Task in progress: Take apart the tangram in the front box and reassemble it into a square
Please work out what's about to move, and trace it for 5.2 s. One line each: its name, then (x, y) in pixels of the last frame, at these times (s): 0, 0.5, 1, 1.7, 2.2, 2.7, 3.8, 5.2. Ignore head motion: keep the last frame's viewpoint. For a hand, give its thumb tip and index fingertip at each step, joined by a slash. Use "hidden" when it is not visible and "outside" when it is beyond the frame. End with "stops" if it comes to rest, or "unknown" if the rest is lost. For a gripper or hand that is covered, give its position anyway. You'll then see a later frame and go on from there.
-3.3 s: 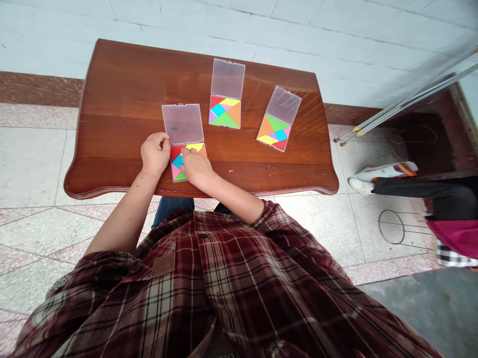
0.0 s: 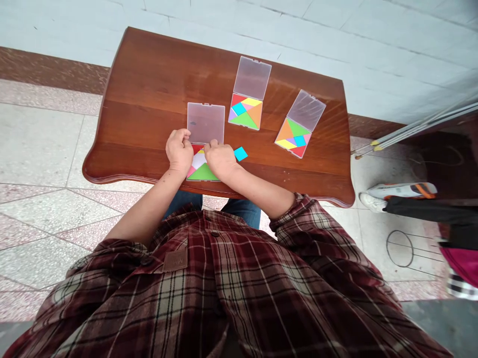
yellow parallelogram piece: (202, 150) (203, 146) (230, 137) (259, 155) stops
small purple triangle piece: hidden hidden (233, 131) (262, 149) stops
small pink triangle piece: (191, 171) (191, 171) (191, 171) (191, 169) (190, 171) (191, 171) (250, 159) (250, 161)
right hand: (211, 151)/(209, 151) (210, 147)/(205, 148) (230, 137)/(226, 135) (190, 172)/(192, 163) (186, 178)/(190, 166) (185, 178)/(191, 166) (250, 162)/(252, 161) (214, 160)/(216, 154)

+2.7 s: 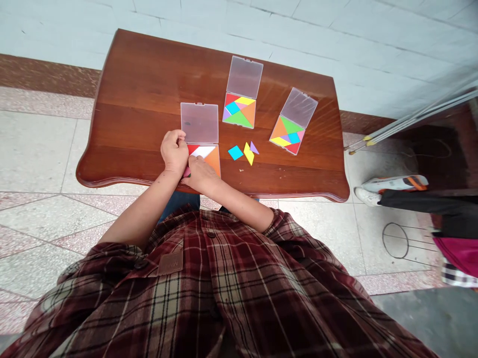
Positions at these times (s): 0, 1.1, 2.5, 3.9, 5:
small pink triangle piece: (187, 172) (245, 158) (245, 160) (245, 160) hidden
large orange triangle piece: (214, 160) (214, 160) (217, 163) (248, 149) (248, 149)
large green triangle piece: (200, 174) (200, 174) (200, 174) (198, 174) (243, 163)
right hand: (182, 180)/(186, 167) (246, 162)/(247, 160) (210, 160)/(212, 154) (203, 180)/(199, 168) (189, 157)/(183, 150)

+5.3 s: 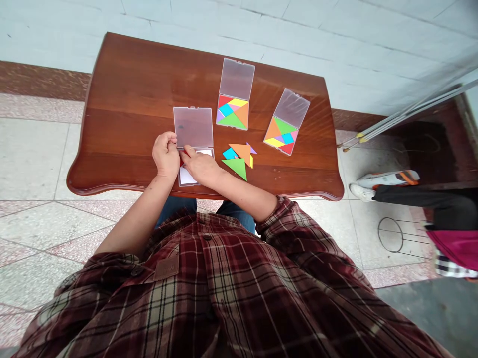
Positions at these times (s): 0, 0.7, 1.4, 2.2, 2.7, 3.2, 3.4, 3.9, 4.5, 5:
red triangle piece: (184, 155) (189, 165) (254, 162) (259, 165) (265, 166) stops
left hand: (169, 143)/(175, 138) (170, 143)/(175, 139) (171, 144)/(176, 139) (175, 150)/(178, 145) (189, 183)/(180, 160) (190, 181)/(183, 160) stops
right hand: (187, 162)/(180, 156) (188, 172)/(184, 159) (254, 157)/(257, 158) (264, 166)/(264, 161) (225, 177)/(219, 174) (211, 180)/(207, 182) (212, 178)/(208, 181) (219, 178)/(216, 177) (240, 153)/(242, 142) (240, 148)/(240, 145)

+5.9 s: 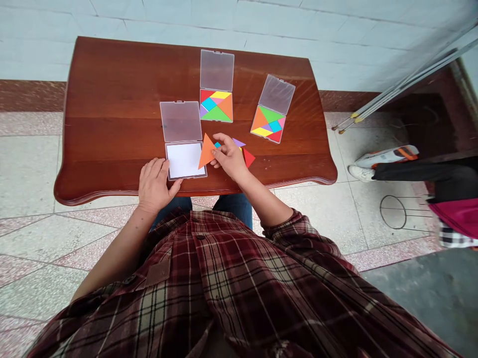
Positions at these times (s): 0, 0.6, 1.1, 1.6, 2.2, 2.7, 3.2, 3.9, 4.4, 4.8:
large orange triangle piece: (207, 152) (202, 159) (201, 159) (200, 161) (198, 163) (193, 169) (196, 171) stops
right hand: (207, 150)/(209, 137) (205, 158)/(204, 145) (204, 160)/(204, 152) (206, 163)/(203, 158) (203, 165)/(203, 160) (205, 163)/(192, 162) (208, 167)/(194, 170) (251, 150)/(242, 146) (244, 159)/(242, 154) (221, 168)/(226, 148)

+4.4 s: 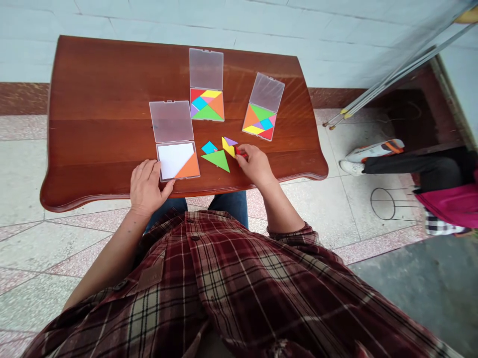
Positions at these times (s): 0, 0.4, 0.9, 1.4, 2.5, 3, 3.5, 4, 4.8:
large green triangle piece: (218, 159) (218, 158) (217, 158) (219, 158) (221, 155) (201, 159) (199, 150) (218, 166) (217, 167)
left hand: (173, 182)/(164, 163) (174, 181)/(163, 163) (173, 181)/(163, 164) (174, 181)/(163, 163) (173, 182)/(163, 164) (174, 181)/(164, 163) (175, 181)/(164, 164) (174, 181)/(163, 164) (191, 173)/(186, 169)
right hand: (237, 158)/(235, 153) (214, 167)/(219, 147) (216, 167)/(219, 152) (217, 166)/(219, 153) (219, 164)/(222, 150) (204, 166)/(203, 151) (205, 157)/(204, 143) (223, 173)/(220, 157) (197, 178)/(198, 174)

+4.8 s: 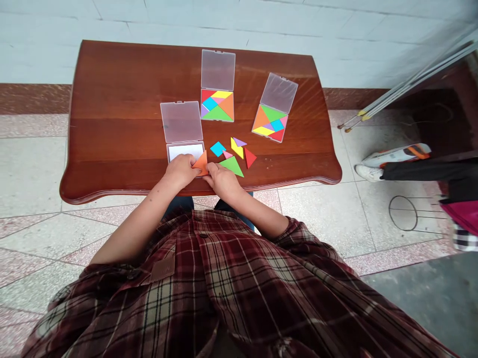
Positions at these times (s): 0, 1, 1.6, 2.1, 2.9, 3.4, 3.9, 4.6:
left hand: (199, 172)/(194, 168) (195, 156)/(192, 158) (191, 165)/(191, 157) (190, 166)/(192, 159) (191, 167)/(192, 159) (193, 167)/(194, 159) (192, 167)/(194, 158) (195, 163)/(194, 163)
right hand: (204, 177)/(206, 173) (197, 151)/(199, 150) (200, 149)/(198, 150) (202, 155)/(193, 155) (203, 154)/(192, 148) (204, 156)/(196, 154) (208, 153)/(201, 154) (203, 168)/(200, 160)

